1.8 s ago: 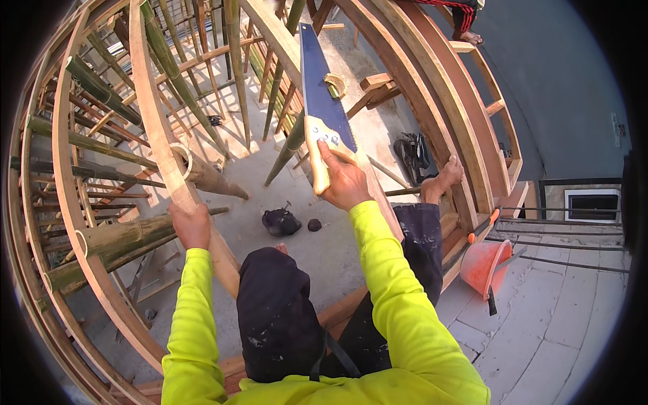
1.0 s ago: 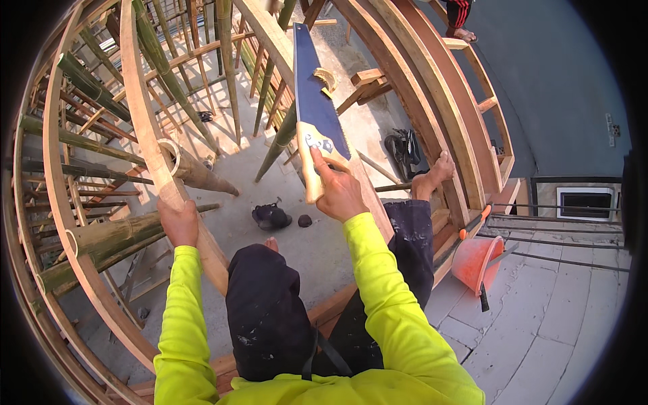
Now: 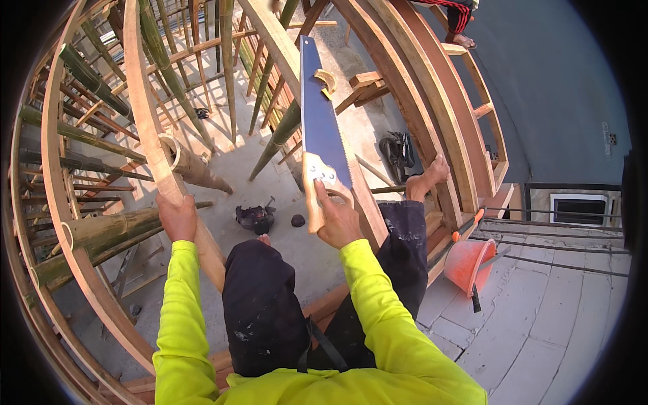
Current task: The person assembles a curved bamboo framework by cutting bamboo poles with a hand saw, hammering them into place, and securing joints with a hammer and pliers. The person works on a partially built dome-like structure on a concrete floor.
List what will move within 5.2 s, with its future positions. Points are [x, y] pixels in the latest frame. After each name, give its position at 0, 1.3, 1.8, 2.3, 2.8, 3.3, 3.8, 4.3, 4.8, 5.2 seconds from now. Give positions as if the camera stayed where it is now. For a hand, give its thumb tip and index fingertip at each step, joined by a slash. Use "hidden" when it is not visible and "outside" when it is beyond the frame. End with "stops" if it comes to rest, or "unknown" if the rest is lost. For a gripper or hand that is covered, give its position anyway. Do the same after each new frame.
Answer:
hand saw with blue blade and wooden handle: [321, 132] [326, 156] [325, 153] [327, 106] [326, 98] [353, 115] [497, 251] [489, 299] [471, 301] [497, 258]
left hand: [186, 196]/[168, 189] [185, 198]/[166, 193] [185, 196]/[167, 190] [188, 195]/[169, 188] [190, 193]/[171, 186] [186, 192]/[167, 188] [179, 182]/[160, 179] [173, 176]/[152, 175] [181, 202]/[167, 204] [179, 209]/[172, 207]
right hand: [322, 217]/[320, 178] [323, 242]/[321, 202] [323, 240]/[322, 201] [326, 200]/[324, 157] [326, 193]/[325, 150] [345, 188]/[362, 146] [438, 311]/[469, 283] [427, 333]/[457, 320] [410, 329]/[439, 318] [444, 268]/[471, 263]

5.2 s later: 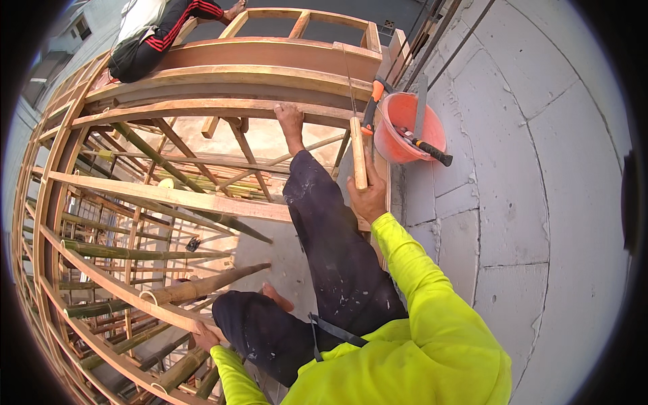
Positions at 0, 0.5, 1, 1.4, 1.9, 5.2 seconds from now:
hand saw with blue blade and wooden handle: [355, 122] [355, 77] [371, 73] [372, 78] [367, 80] [367, 80]
left hand: [195, 320]/[196, 322] [197, 335]/[201, 338] [199, 341]/[202, 349] [197, 343]/[200, 346] [205, 329]/[208, 334] outside
right hand: [351, 178]/[368, 146] [345, 86]/[367, 72] [375, 64]/[378, 67] [382, 70]/[379, 78] [358, 180]/[365, 169] unknown

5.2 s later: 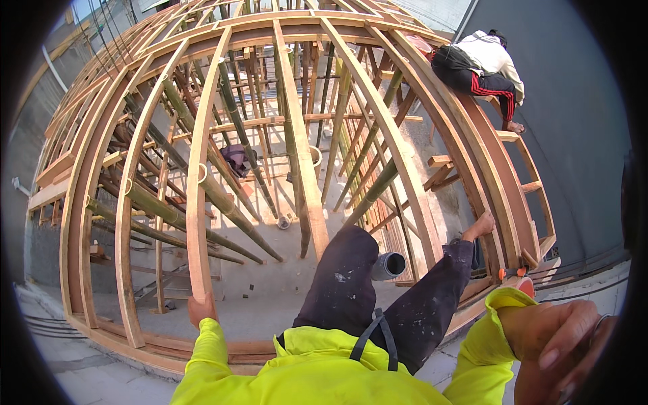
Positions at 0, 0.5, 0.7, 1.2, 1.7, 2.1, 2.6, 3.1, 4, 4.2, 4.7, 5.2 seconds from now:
cigarette: [597, 324] [413, 260] [379, 283] [380, 281] [379, 281] [385, 284] [383, 272] [386, 279] [388, 281] [390, 281] [389, 283] [382, 277]

